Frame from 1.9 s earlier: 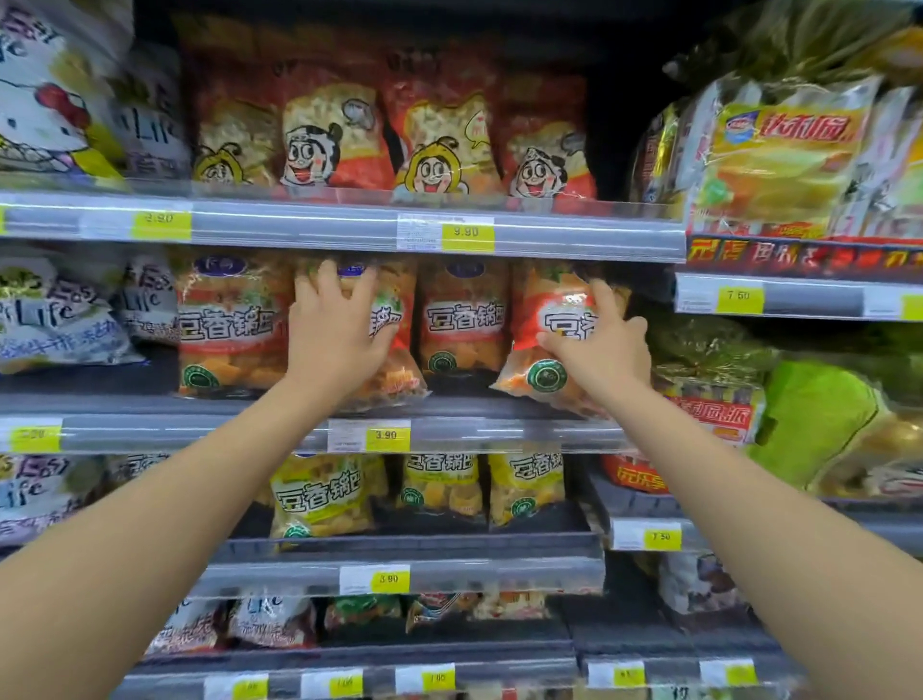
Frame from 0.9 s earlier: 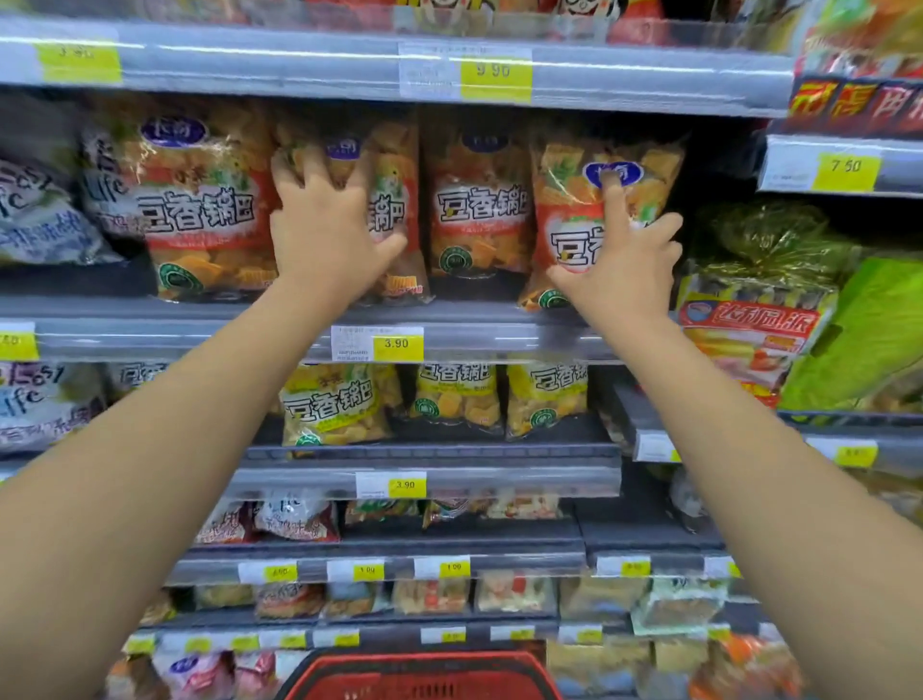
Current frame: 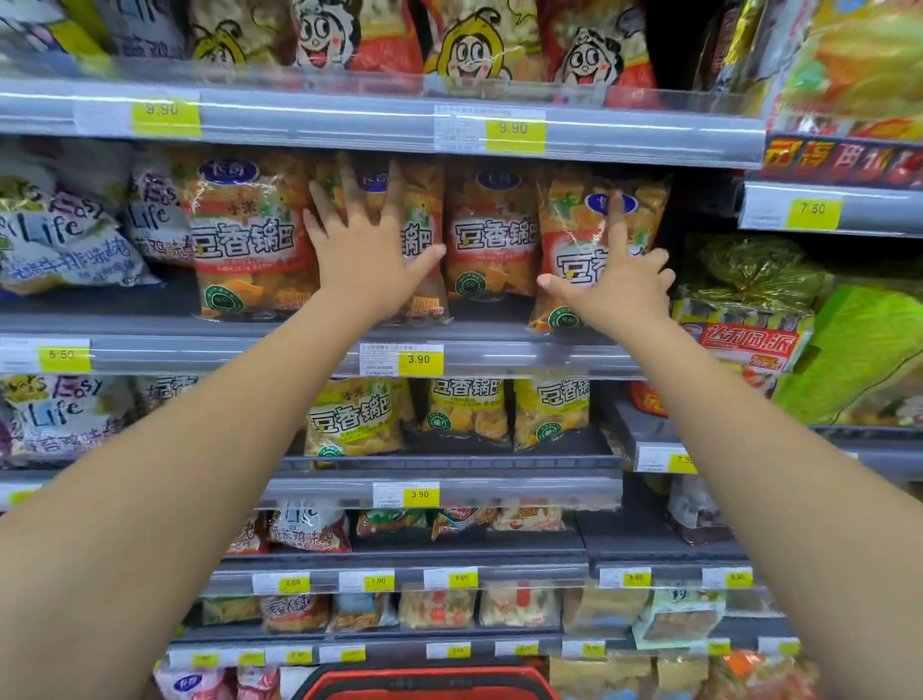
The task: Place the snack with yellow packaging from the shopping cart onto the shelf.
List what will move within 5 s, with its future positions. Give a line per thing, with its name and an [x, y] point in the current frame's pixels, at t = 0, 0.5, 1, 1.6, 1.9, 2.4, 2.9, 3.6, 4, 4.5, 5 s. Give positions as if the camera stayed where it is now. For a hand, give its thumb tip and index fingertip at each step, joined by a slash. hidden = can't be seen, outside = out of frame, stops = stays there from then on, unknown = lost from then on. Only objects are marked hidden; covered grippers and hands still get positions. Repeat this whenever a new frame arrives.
orange-yellow rice crust snack bag: [598, 253] [618, 257] stops
orange-yellow rice crust snack bag: hidden outside outside outside outside outside [283, 673] [196, 393] [215, 312] [167, 271] [89, 259]
orange-yellow rice crust snack bag: hidden outside outside outside outside outside [443, 646] [458, 319] [508, 264] [505, 258] [471, 263]
left hand: [443, 241]/[391, 160] [366, 499]/[338, 450] outside outside outside outside outside/[303, 598] [243, 430]/[192, 327] [261, 346]/[203, 252] [210, 298]/[147, 207] [99, 265]/[54, 181]
right hand: [543, 272]/[622, 190] [436, 519]/[460, 463] outside outside outside outside [419, 667]/[461, 583] [417, 350]/[471, 262] [478, 294]/[501, 200] [465, 288]/[472, 202] [432, 295]/[444, 209]

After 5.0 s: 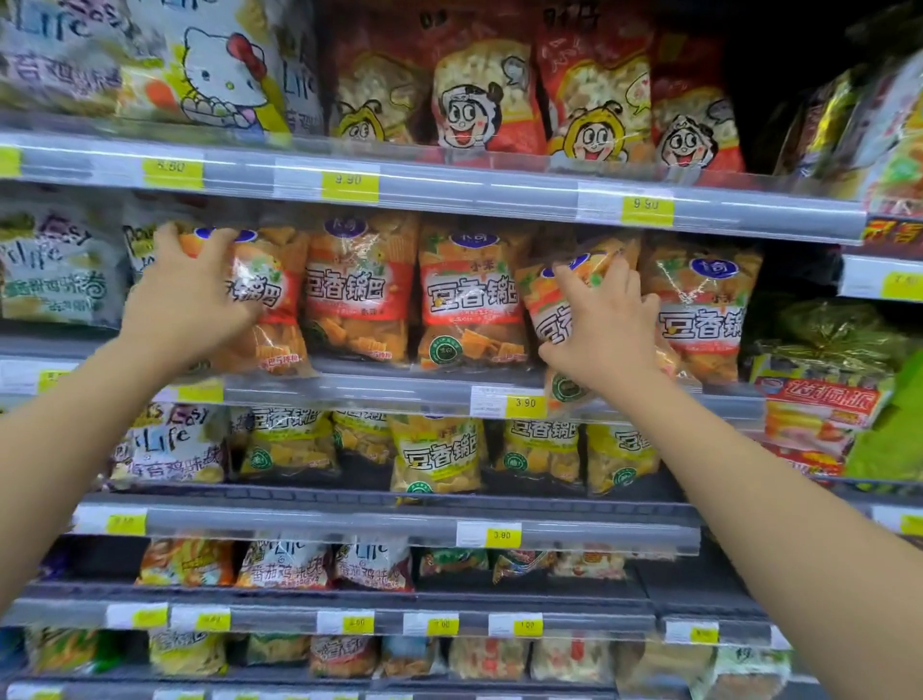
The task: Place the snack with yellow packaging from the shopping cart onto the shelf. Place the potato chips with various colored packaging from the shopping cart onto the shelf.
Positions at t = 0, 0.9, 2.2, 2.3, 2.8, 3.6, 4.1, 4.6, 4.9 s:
orange-yellow rice crust snack bag: [245, 300] [277, 276] [255, 287] [255, 287] hidden hidden hidden hidden hidden
orange-yellow rice crust snack bag: [594, 318] [558, 295] [574, 305] [574, 305] hidden hidden hidden hidden hidden
left hand: [255, 306]/[228, 232] [287, 300]/[257, 238] [346, 611]/[317, 558] [360, 657]/[328, 591] outside outside outside outside outside
right hand: [549, 344]/[563, 267] [532, 310]/[562, 257] [527, 635]/[563, 578] [531, 687]/[562, 621] outside outside outside outside outside

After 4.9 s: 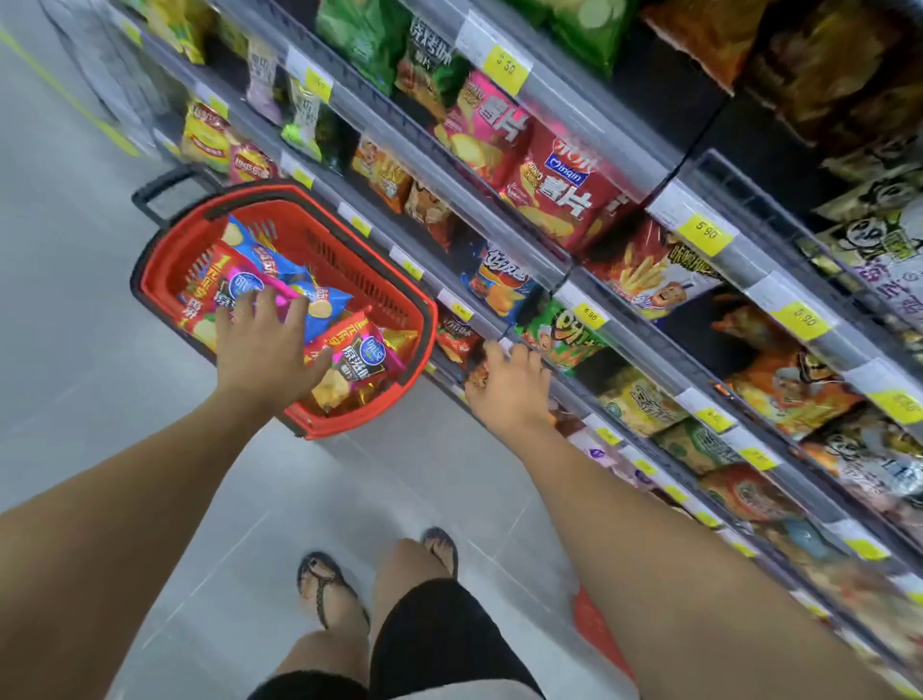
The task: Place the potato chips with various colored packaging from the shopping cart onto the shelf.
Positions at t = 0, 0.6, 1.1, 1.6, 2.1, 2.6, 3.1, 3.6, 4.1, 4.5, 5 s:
pink and red Copico chip bag: [235, 299] [235, 299] [235, 299] [235, 299] [235, 299] [235, 299] [232, 302] [210, 238] outside outside outside
pink and red Copico chip bag: [350, 364] [350, 364] [350, 364] [350, 364] [350, 364] [343, 359] [353, 366] [330, 305] [328, 25] outside outside
left hand: [323, 359]/[290, 312] [278, 226]/[258, 175] [242, 171]/[241, 133] [228, 189]/[239, 149] [244, 217]/[249, 183] [263, 284]/[276, 260] [240, 326]/[286, 283] [257, 241]/[293, 200] outside unknown
right hand: [473, 380]/[490, 350] [408, 288]/[434, 271] [352, 273]/[391, 267] [328, 310]/[369, 310] [338, 333]/[379, 333] [324, 343]/[389, 359] [326, 349]/[379, 381] [310, 293]/[368, 309] [286, 9]/[404, 12] outside outside

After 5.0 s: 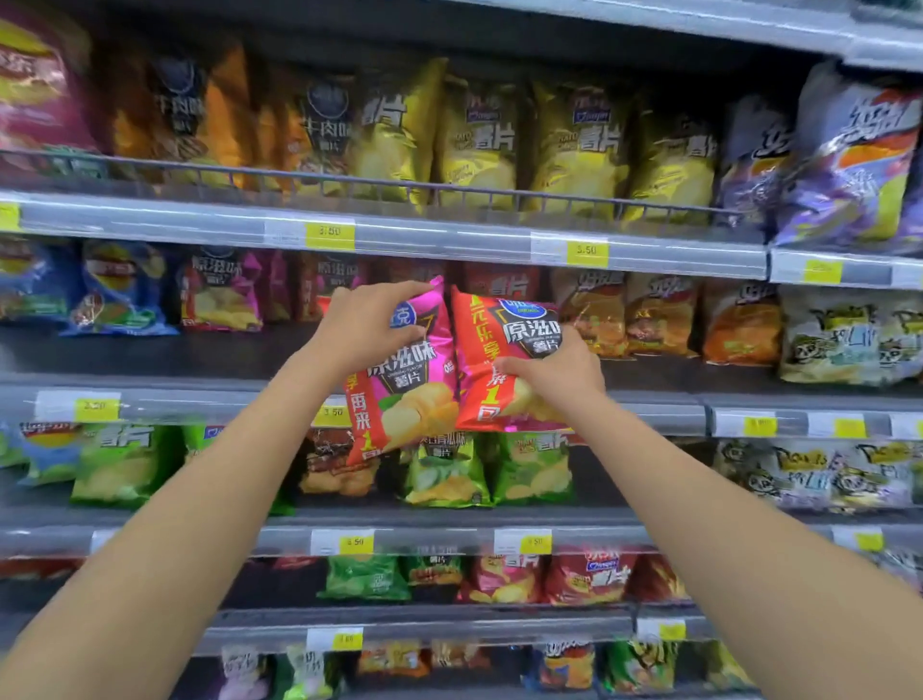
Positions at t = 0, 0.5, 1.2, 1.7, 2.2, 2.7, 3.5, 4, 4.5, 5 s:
pink and red Copico chip bag: [397, 372] [296, 333] [213, 294] [219, 298] [231, 299] [212, 293] hidden hidden hidden hidden
pink and red Copico chip bag: [512, 358] [409, 312] [305, 305] [325, 305] [321, 298] [312, 296] hidden hidden hidden hidden
left hand: [429, 326]/[429, 279] [317, 276]/[304, 256] [224, 296]/[190, 252] [225, 315]/[217, 302] [230, 310]/[211, 289] [230, 298]/[176, 268] [378, 693]/[360, 639] outside outside outside/[305, 687]
right hand: [496, 360]/[539, 343] [381, 296]/[437, 311] [291, 294]/[358, 304] [311, 312]/[352, 313] [319, 300]/[356, 298] [317, 302]/[362, 305] outside/[466, 673] outside outside outside/[470, 678]

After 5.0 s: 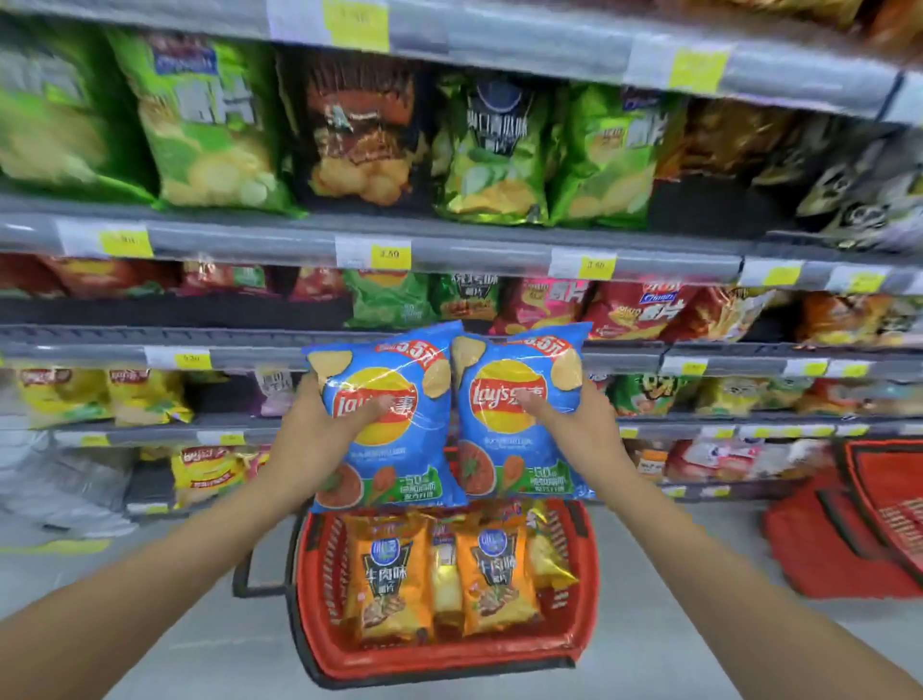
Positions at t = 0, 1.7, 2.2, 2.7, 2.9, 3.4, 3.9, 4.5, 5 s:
blue Lay's chip bag: [381, 421] hidden hidden outside outside outside outside stops
blue Lay's chip bag: [519, 416] outside outside outside outside outside outside stops
right hand: [520, 391]/[532, 376] outside unknown

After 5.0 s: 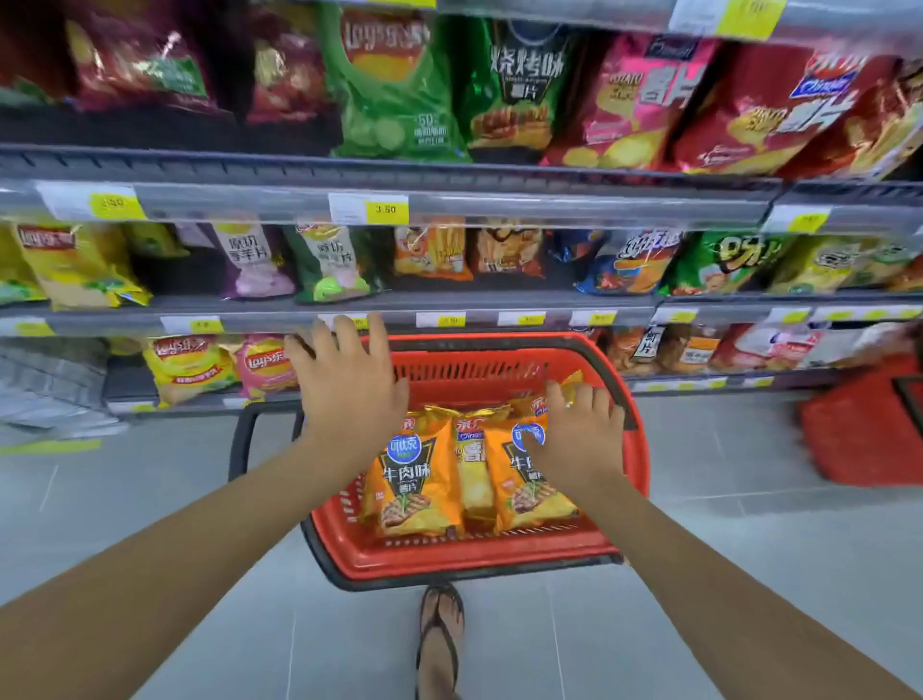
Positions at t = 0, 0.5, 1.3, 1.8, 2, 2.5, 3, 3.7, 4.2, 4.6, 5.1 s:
orange beef-flavor chip bag: [411, 476] [414, 478] [400, 324] hidden hidden hidden hidden hidden hidden hidden hidden
orange beef-flavor chip bag: [531, 469] [525, 474] [585, 315] hidden hidden hidden hidden hidden hidden hidden hidden
left hand: [407, 377]/[365, 311] [445, 495]/[414, 423] [419, 352]/[389, 236] unknown
right hand: [523, 433]/[556, 391] [498, 484]/[548, 436] [560, 339]/[646, 246] unknown

